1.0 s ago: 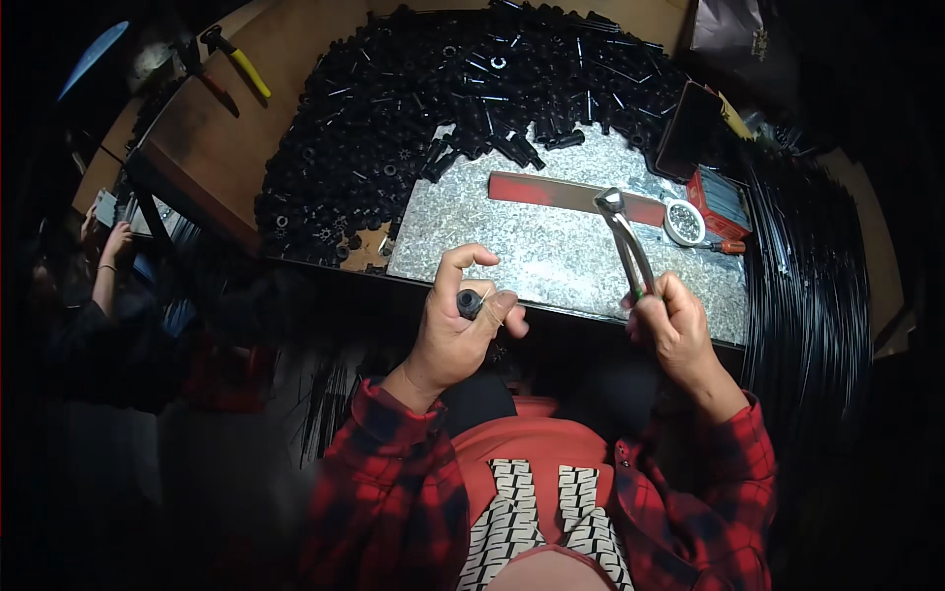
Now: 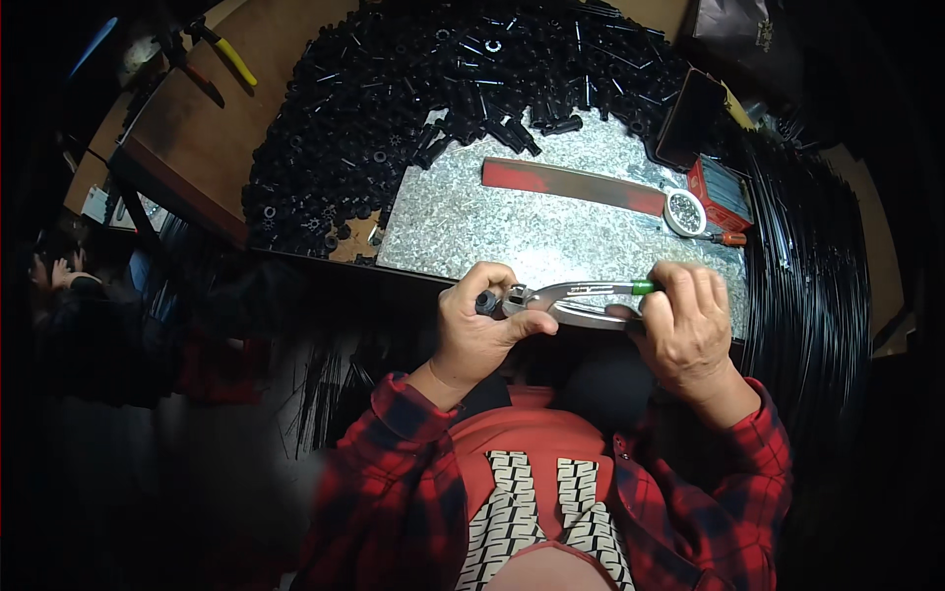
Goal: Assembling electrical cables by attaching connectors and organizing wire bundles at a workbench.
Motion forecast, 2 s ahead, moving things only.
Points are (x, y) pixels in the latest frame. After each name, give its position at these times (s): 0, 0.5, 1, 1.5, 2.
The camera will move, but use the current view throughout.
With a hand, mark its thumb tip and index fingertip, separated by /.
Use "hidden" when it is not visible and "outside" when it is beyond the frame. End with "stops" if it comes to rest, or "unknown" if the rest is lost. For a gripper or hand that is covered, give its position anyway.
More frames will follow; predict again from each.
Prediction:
green-handled metal pincers: (583, 300) (575, 388) (574, 374) (581, 362) (577, 340)
black cylindrical connector on a rod: (487, 303) (490, 331) (489, 315) (494, 310) (506, 316)
left hand: (559, 329)/(513, 287) (532, 389)/(522, 331) (525, 374)/(522, 324) (540, 375)/(527, 319) (551, 384)/(539, 309)
right hand: (631, 309)/(656, 302) (598, 446)/(587, 418) (599, 422)/(598, 404) (610, 415)/(605, 381) (632, 373)/(594, 326)

